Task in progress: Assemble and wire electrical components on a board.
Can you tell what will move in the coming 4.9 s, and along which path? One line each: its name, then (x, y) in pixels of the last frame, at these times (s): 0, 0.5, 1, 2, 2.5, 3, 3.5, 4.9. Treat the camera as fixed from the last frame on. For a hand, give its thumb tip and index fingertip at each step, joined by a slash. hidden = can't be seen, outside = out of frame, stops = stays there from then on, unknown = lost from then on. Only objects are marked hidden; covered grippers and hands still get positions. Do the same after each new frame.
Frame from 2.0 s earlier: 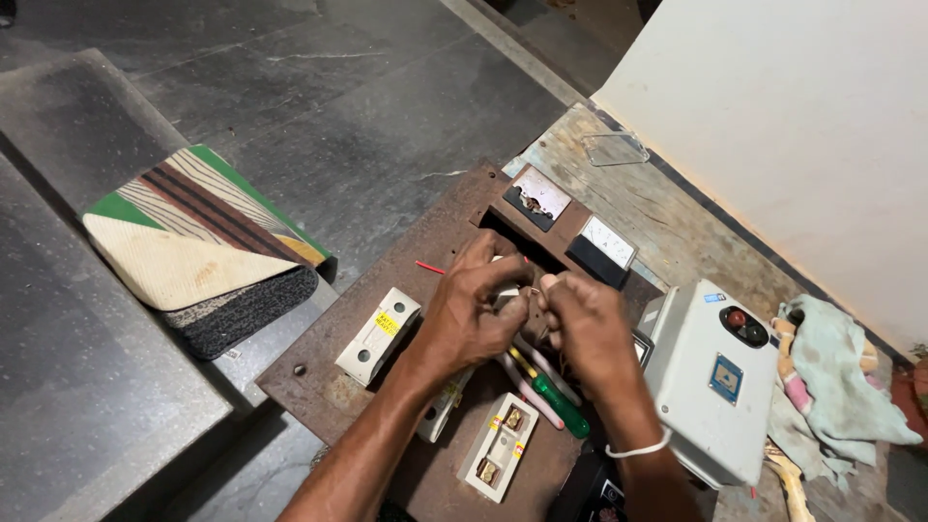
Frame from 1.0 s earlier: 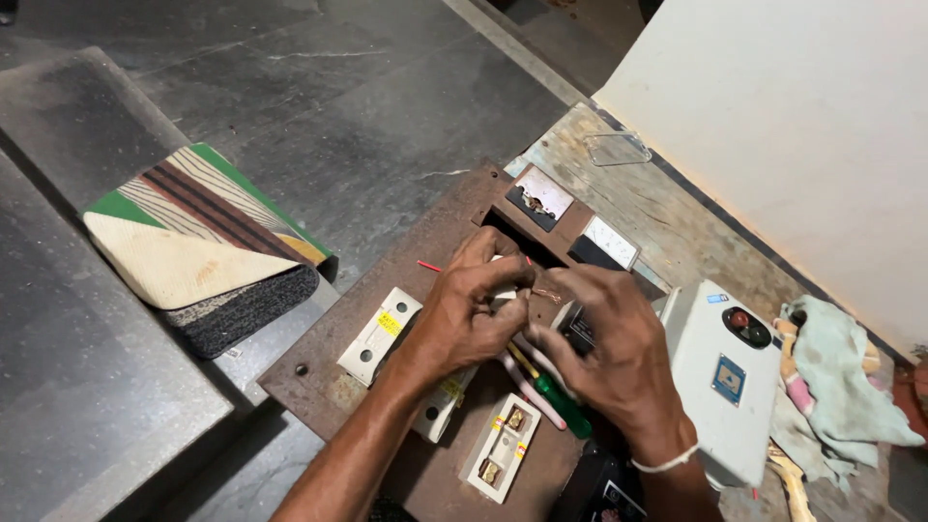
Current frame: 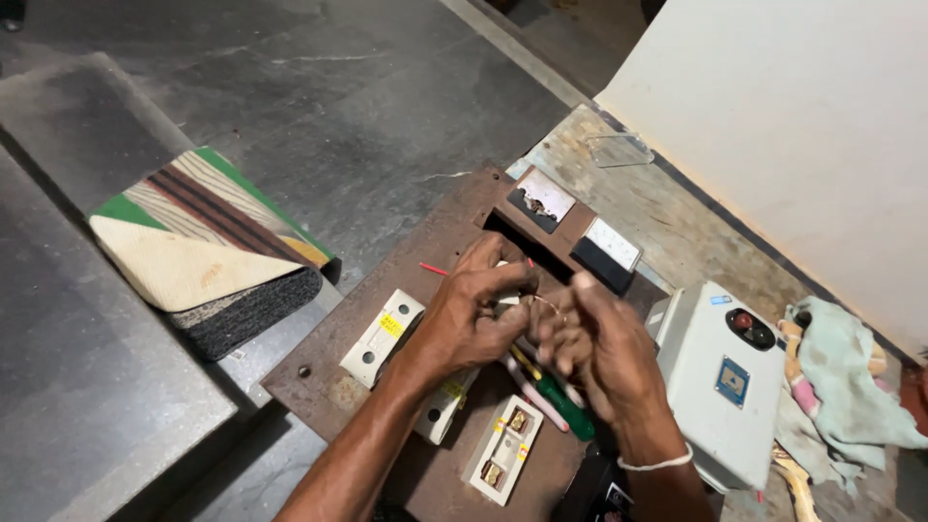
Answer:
white ceramic fuse carrier: (509, 296) (501, 294) (468, 304) stops
pink-handled pliers: (534, 380) (534, 380) (565, 351) (632, 289) (547, 308) (535, 328) (527, 316) (526, 316)
thin copper fuse wire: (544, 302) (544, 295) (503, 259) (503, 257) (497, 241) (490, 248) hidden hidden
left hand: (521, 309)/(523, 288) (517, 305)/(519, 287) (480, 273)/(476, 273) (477, 273)/(479, 278) (482, 254)/(481, 261) (484, 251)/(485, 257) (490, 264)/(491, 265) (490, 268)/(492, 269)
right hand: (582, 284)/(544, 311) (555, 292)/(546, 314) (493, 341)/(504, 313) (717, 239)/(647, 232) (516, 332)/(514, 304) (516, 362)/(513, 348) (512, 348)/(506, 331) (505, 338)/(511, 342)

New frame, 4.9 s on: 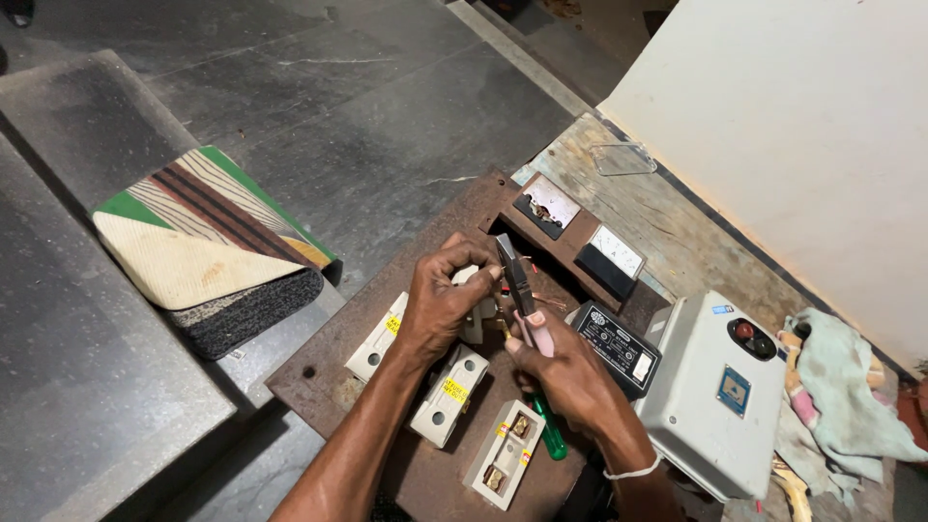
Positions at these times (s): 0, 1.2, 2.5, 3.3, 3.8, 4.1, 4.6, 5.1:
white ceramic fuse carrier: (473, 307) (477, 309) (483, 317) (490, 320) (495, 318) (499, 321) (499, 290) (509, 284)
pink-handled pliers: (532, 322) (534, 374) (521, 373) stops
left hand: (497, 274)/(499, 274) (478, 270)/(483, 256) (482, 260)/(495, 271) (493, 256)/(505, 278) (505, 261)/(514, 273) (509, 266)/(516, 273) (516, 295)/(514, 275) (513, 315)/(527, 289)
right hand: (510, 343)/(516, 348) (530, 399)/(552, 390) (523, 288)/(522, 277) (519, 298)/(521, 296) (520, 302)/(514, 294) (516, 301)/(520, 294) (523, 301)/(518, 300) (541, 302)/(541, 304)

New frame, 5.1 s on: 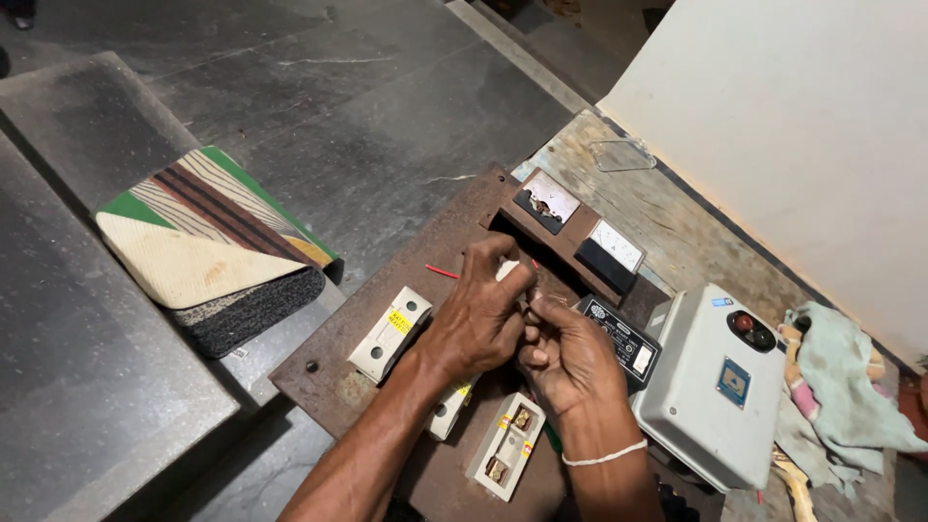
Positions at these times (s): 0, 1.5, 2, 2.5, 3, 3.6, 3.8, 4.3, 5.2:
white ceramic fuse carrier: (509, 278) (556, 283) (561, 289) (570, 302) (575, 319) (547, 398) (537, 412) (521, 420) (494, 449)
left hand: (513, 310)/(527, 283) (521, 309)/(544, 279) (519, 313)/(549, 285) (526, 334)/(555, 289) (547, 368)/(571, 313) (530, 393)/(551, 349) (519, 397)/(542, 363) (492, 390)/(511, 378) (565, 387)/(523, 383)
right hand: (540, 296)/(540, 298) (606, 277)/(590, 257) (604, 283)/(603, 263) (611, 290)/(608, 270) (572, 315)/(598, 275) (554, 387)/(559, 361) (543, 399)/(550, 375) (522, 410)/(546, 388) (484, 382)/(509, 373)

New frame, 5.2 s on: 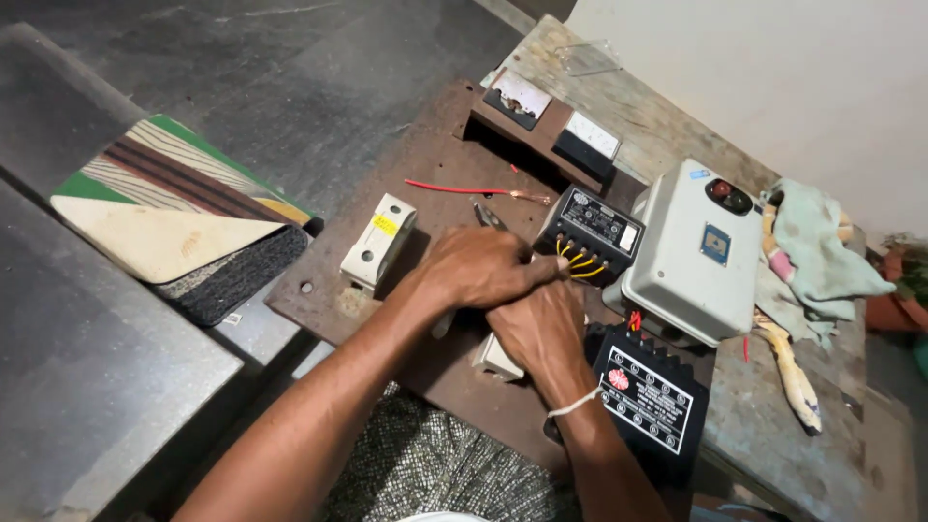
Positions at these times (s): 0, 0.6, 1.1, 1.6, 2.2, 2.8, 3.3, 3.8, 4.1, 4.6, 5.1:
white ceramic fuse carrier: (503, 352) (504, 349) (510, 350) (509, 345) (506, 356) (517, 344) (526, 333) stops
pink-handled pliers: (496, 225) (496, 225) (496, 225) (496, 225) (496, 225) (496, 225) (496, 225) (544, 231) (552, 234) (588, 235) (621, 239)
green-handled screwdriver: (566, 268) (566, 268) (566, 268) (566, 268) (566, 268) (566, 268) (566, 268) (542, 248) (553, 249) (601, 241) (628, 244)
red wire with stripped end: (476, 190) (476, 190) (476, 190) (476, 190) (476, 190) (476, 190) (476, 190) (476, 190) (476, 190) (444, 194) (563, 177)
left hand: (562, 267)/(521, 281) (556, 264)/(498, 279) (559, 262)/(497, 294) (523, 239)/(529, 237) (557, 254)/(534, 250) (566, 257)/(501, 282) (511, 249)/(522, 230) (510, 254)/(522, 236) (518, 260)/(526, 239) (503, 197)/(503, 194) (545, 198)/(563, 173)
right hand: (482, 285)/(506, 276) (507, 291)/(514, 288) (509, 284)/(511, 286) (514, 278)/(522, 276) (487, 283)/(497, 279) (482, 297)/(499, 282) (559, 304)/(568, 274) (553, 302)/(578, 279) (575, 308)/(581, 290) (598, 318)/(609, 283) (598, 324)/(611, 302)

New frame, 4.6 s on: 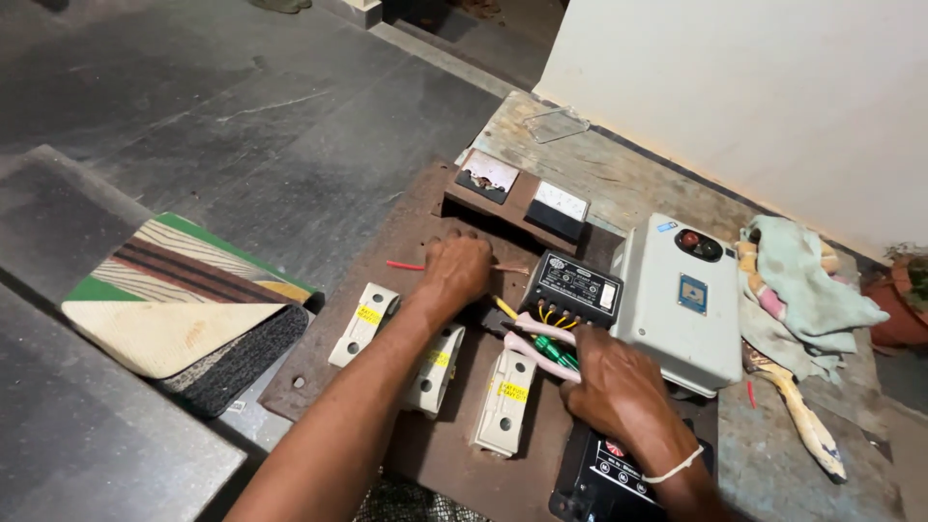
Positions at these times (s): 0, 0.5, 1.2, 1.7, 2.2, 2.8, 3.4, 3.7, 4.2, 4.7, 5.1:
pink-handled pliers: (529, 339) (567, 339) (654, 328) (667, 318) (707, 328) (787, 341) (903, 390) (903, 367) (886, 422) (867, 408) (818, 407)
green-handled screwdriver: (542, 344) (574, 343) (651, 346) (639, 348) (677, 346) (708, 353) (761, 377) (778, 385) (799, 394) (801, 397) (802, 459)
red wire with stripped end: (420, 268) (526, 253) (482, 286) (479, 286) (491, 300) (673, 311) (677, 332) (792, 348) (820, 395) (802, 390) (786, 437)
left hand: (478, 266)/(479, 261) (511, 274)/(526, 246) (536, 345)/(561, 310) (563, 359)/(580, 279) (569, 317)/(578, 296) (637, 333)/(650, 282) (745, 392)/(802, 354) (853, 449)/(856, 435) (821, 476)/(812, 471) (776, 448)/(803, 442) (748, 453)/(752, 457)
right hand: (577, 385)/(585, 348) (578, 392)/(590, 366) (624, 376)/(616, 349) (629, 358)/(623, 327) (655, 369)/(629, 345) (651, 348)/(656, 338) (797, 397)/(781, 366) (781, 427)/(783, 418) (802, 425)/(785, 417) (791, 420)/(794, 400) (772, 414)/(761, 407)

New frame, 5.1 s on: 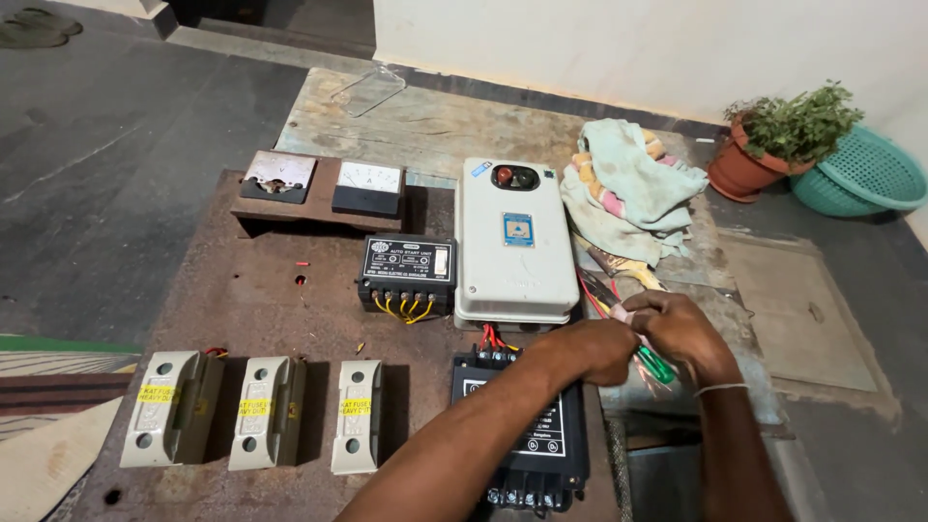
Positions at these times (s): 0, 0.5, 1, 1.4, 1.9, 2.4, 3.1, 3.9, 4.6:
pink-handled pliers: (618, 312) (616, 308) (616, 293) (609, 331) stops
green-handled screwdriver: (645, 355) (640, 353) (651, 369) (641, 361) (625, 348) stops
red wire with stripped end: (626, 341) (632, 352) (647, 381) (631, 378) (602, 372) stops
left hand: (608, 364)/(617, 365) (606, 378)/(608, 367) (613, 367)/(613, 364) (503, 365)/(524, 322) (364, 318)/(367, 269) (379, 288)/(377, 249) (286, 288)/(258, 247) (338, 301)/(367, 309) (345, 314)/(370, 316)
right hand: (627, 318)/(620, 314) (615, 318)/(625, 313) (626, 294)/(634, 292) (556, 278)/(561, 275) (550, 272)/(549, 267) (550, 269)/(551, 262) (550, 263)/(555, 248) (546, 266)/(553, 260) (514, 269)/(540, 237)

